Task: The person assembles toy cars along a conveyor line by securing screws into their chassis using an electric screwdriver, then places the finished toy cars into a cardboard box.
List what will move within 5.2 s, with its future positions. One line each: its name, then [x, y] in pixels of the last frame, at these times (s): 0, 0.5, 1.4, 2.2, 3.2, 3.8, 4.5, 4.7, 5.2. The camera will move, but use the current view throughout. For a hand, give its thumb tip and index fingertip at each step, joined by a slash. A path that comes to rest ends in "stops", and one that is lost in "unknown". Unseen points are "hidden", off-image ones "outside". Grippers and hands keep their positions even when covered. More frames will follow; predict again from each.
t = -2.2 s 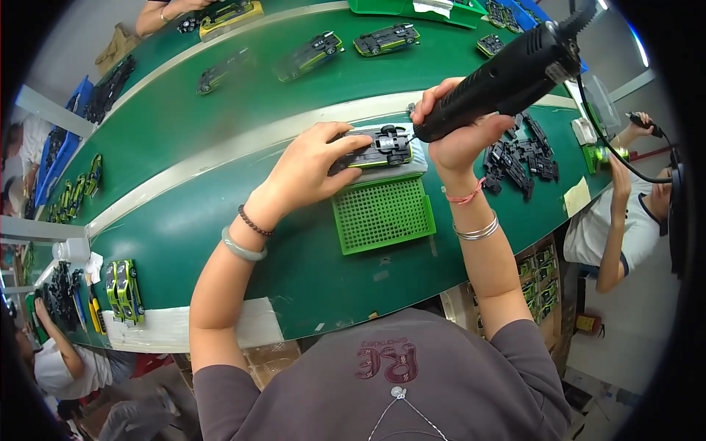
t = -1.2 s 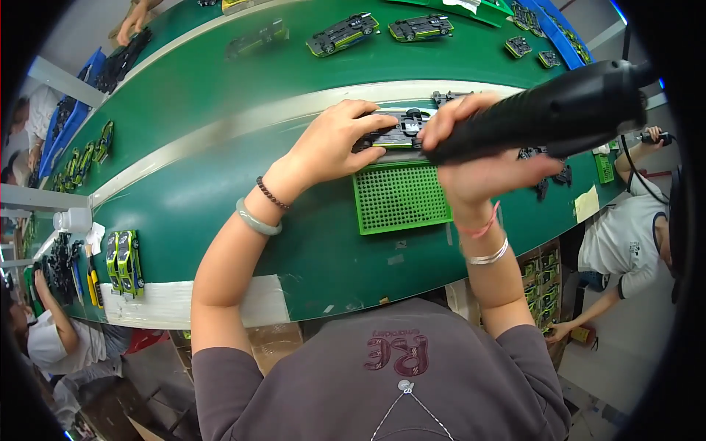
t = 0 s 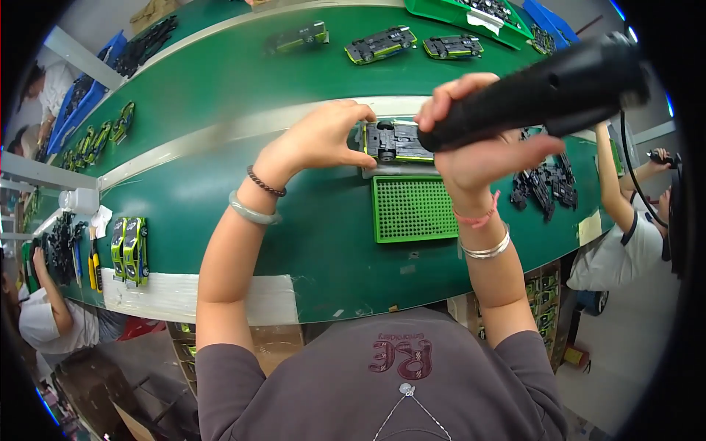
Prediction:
black electric screwdriver: [532, 97] [448, 53] [453, 49] [545, 169] [541, 165] [525, 153] [519, 157] [521, 157] [537, 164]
lime green and black toy car: [403, 141] [395, 139] [398, 134] [250, 71] [183, 119] [206, 404] [218, 409] stops
left hand: [370, 161]/[372, 118] [372, 158]/[376, 120] [383, 156]/[383, 116] [263, 99]/[265, 72] [178, 138]/[177, 115] [204, 400]/[197, 406] [212, 393]/[210, 400] [213, 382]/[206, 391] [136, 335]/[127, 335]
right hand: [563, 162]/[451, 92] [470, 99]/[389, 80] [494, 72]/[418, 53] [560, 199]/[516, 160] [552, 190]/[512, 153] [526, 150]/[489, 128] [501, 145]/[454, 125] [505, 146]/[456, 126] [546, 200]/[507, 156]

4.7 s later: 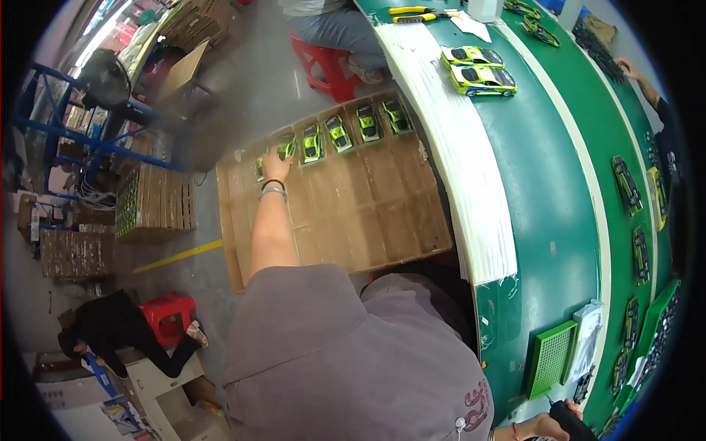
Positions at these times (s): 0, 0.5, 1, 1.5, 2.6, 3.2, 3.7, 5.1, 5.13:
black electric screwdriver: [568, 422] [565, 435] [557, 437] [560, 439] [584, 412] [595, 415] hidden [609, 419] hidden
lime green and black toy car: [640, 256] [640, 256] [638, 263] [614, 324] [586, 348] stops
left hand: [294, 153]/[279, 146] [372, 69]/[367, 57] [633, 264]/[644, 262] [607, 324]/[621, 321] [576, 342]/[590, 354] stops
right hand: [579, 409]/[587, 370] outside/[568, 412] outside/[562, 411] outside/[565, 411] [560, 436]/[585, 373] outside/[595, 381] unknown

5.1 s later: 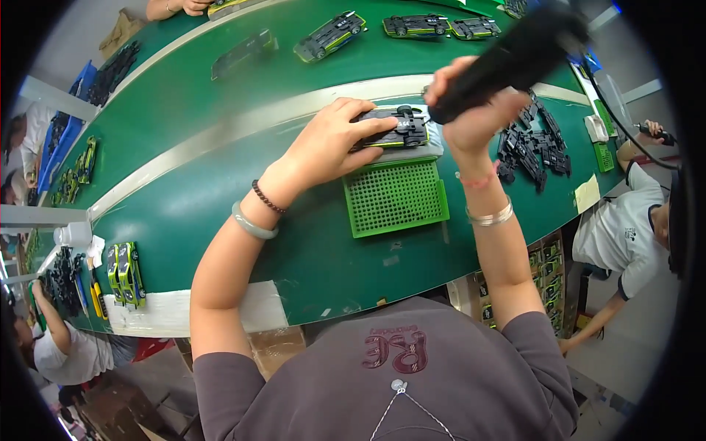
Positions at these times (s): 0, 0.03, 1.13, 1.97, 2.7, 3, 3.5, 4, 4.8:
black electric screwdriver: [507, 66] [522, 76] [453, 113] [392, 29] [352, 25] [555, 100] [533, 144] stops
lime green and black toy car: [388, 129] [386, 129] [373, 132] [351, 135] [353, 137] [209, 96] [233, 83] [272, 76] [167, 206]
left hand: [376, 150]/[394, 122] [375, 150]/[394, 121] [370, 152]/[385, 108] [345, 156]/[346, 112] [341, 155]/[339, 113] [213, 107]/[212, 62] [251, 90]/[248, 69] [258, 92]/[262, 72] [188, 220]/[168, 195]
right hand: [540, 108]/[449, 72] [553, 122]/[457, 73] [466, 173]/[388, 132] [424, 77]/[338, 68] [400, 50]/[327, 79] [579, 149]/[492, 98] [549, 177]/[495, 142] [549, 178]/[494, 142] [549, 170]/[495, 138]

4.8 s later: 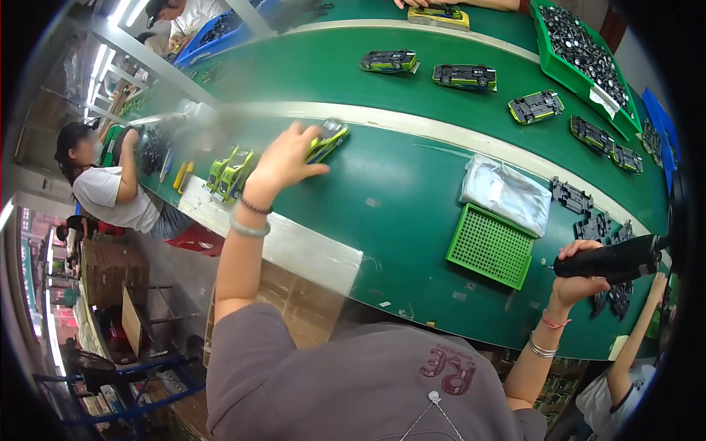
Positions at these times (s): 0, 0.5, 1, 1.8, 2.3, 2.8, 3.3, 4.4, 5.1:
black electric screwdriver: [608, 260] [607, 259] [606, 251] [604, 250] [605, 252] [606, 251] [609, 258] [570, 229] [633, 223]
lime green and black toy car: [322, 143] [288, 191] [282, 175] [270, 162] [274, 178] stops
lime green and black toy car: [464, 76] [464, 76] [464, 76] [464, 76] [464, 76] [545, 134] [537, 197] [510, 186] [518, 190]
left hand: [320, 167]/[317, 137] [284, 202]/[282, 173] [265, 187]/[288, 157] [281, 172]/[269, 150] [454, 104]/[458, 78] [499, 138]/[510, 115] [497, 209]/[520, 188] [488, 201]/[511, 183] [487, 202]/[511, 184]
right hand: [608, 291]/[584, 246] [610, 289]/[583, 244] [608, 281]/[582, 243] [599, 283]/[574, 244] [600, 285]/[574, 245] [601, 282]/[570, 243] [604, 300]/[574, 250] [567, 273]/[518, 210] [632, 285]/[593, 190]

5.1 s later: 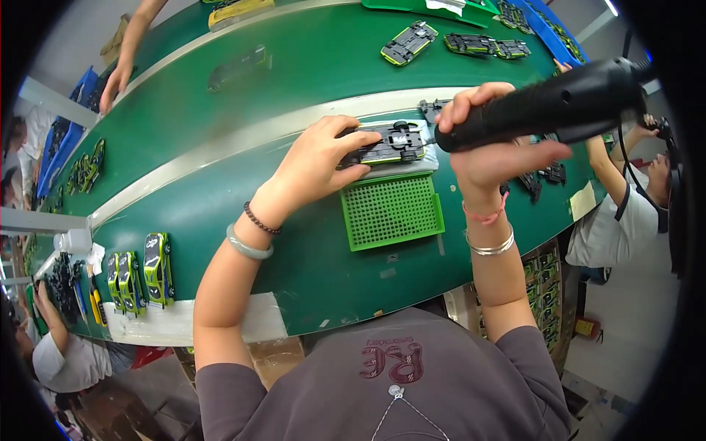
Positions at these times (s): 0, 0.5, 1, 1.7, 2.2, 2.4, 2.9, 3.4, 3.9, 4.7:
black electric screwdriver: [541, 108] [506, 82] [479, 65] [467, 146] [455, 138] [480, 137] [410, 47] [348, 44] [542, 106] [527, 157]
lime green and black toy car: [383, 147] [382, 146] [383, 147] [380, 144] [378, 142] [372, 141] [370, 145] [371, 145] [280, 107] [364, 73]
left hand: [362, 168]/[377, 137] [362, 168]/[377, 136] [361, 168]/[376, 138] [365, 166]/[377, 135] [362, 166]/[374, 133] [344, 167]/[345, 120] [342, 170]/[340, 126] [341, 171]/[334, 133] [260, 113]/[255, 71] [378, 74]/[378, 59]
right hand: [571, 169]/[474, 96] [521, 124]/[445, 92] [493, 95]/[427, 89] [498, 201]/[399, 160] [475, 199]/[390, 157] [515, 195]/[410, 142] [442, 106]/[344, 82] [366, 86]/[320, 106] [562, 168]/[468, 97] [539, 197]/[488, 156]

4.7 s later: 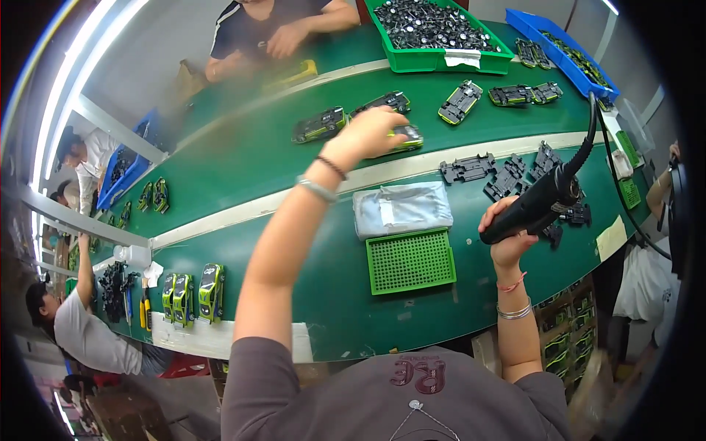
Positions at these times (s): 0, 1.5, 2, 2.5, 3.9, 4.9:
black electric screwdriver: [532, 206] [529, 201] [524, 202] [526, 198] [464, 215] [500, 141]
lime green and black toy car: [393, 139] [270, 357] hidden hidden hidden hidden
lime green and black toy car: [382, 106] [382, 106] [382, 106] [402, 109] [405, 204] [406, 205]
left hand: [403, 140]/[404, 125] [272, 350]/[260, 342] [312, 258]/[309, 245] [400, 122]/[399, 103] [394, 222]/[406, 198] [393, 225]/[406, 198]
right hand: [541, 244]/[499, 209] [539, 227]/[503, 196] [526, 238]/[497, 208] [536, 235]/[494, 207] [484, 260]/[413, 224] [520, 181]/[455, 150]

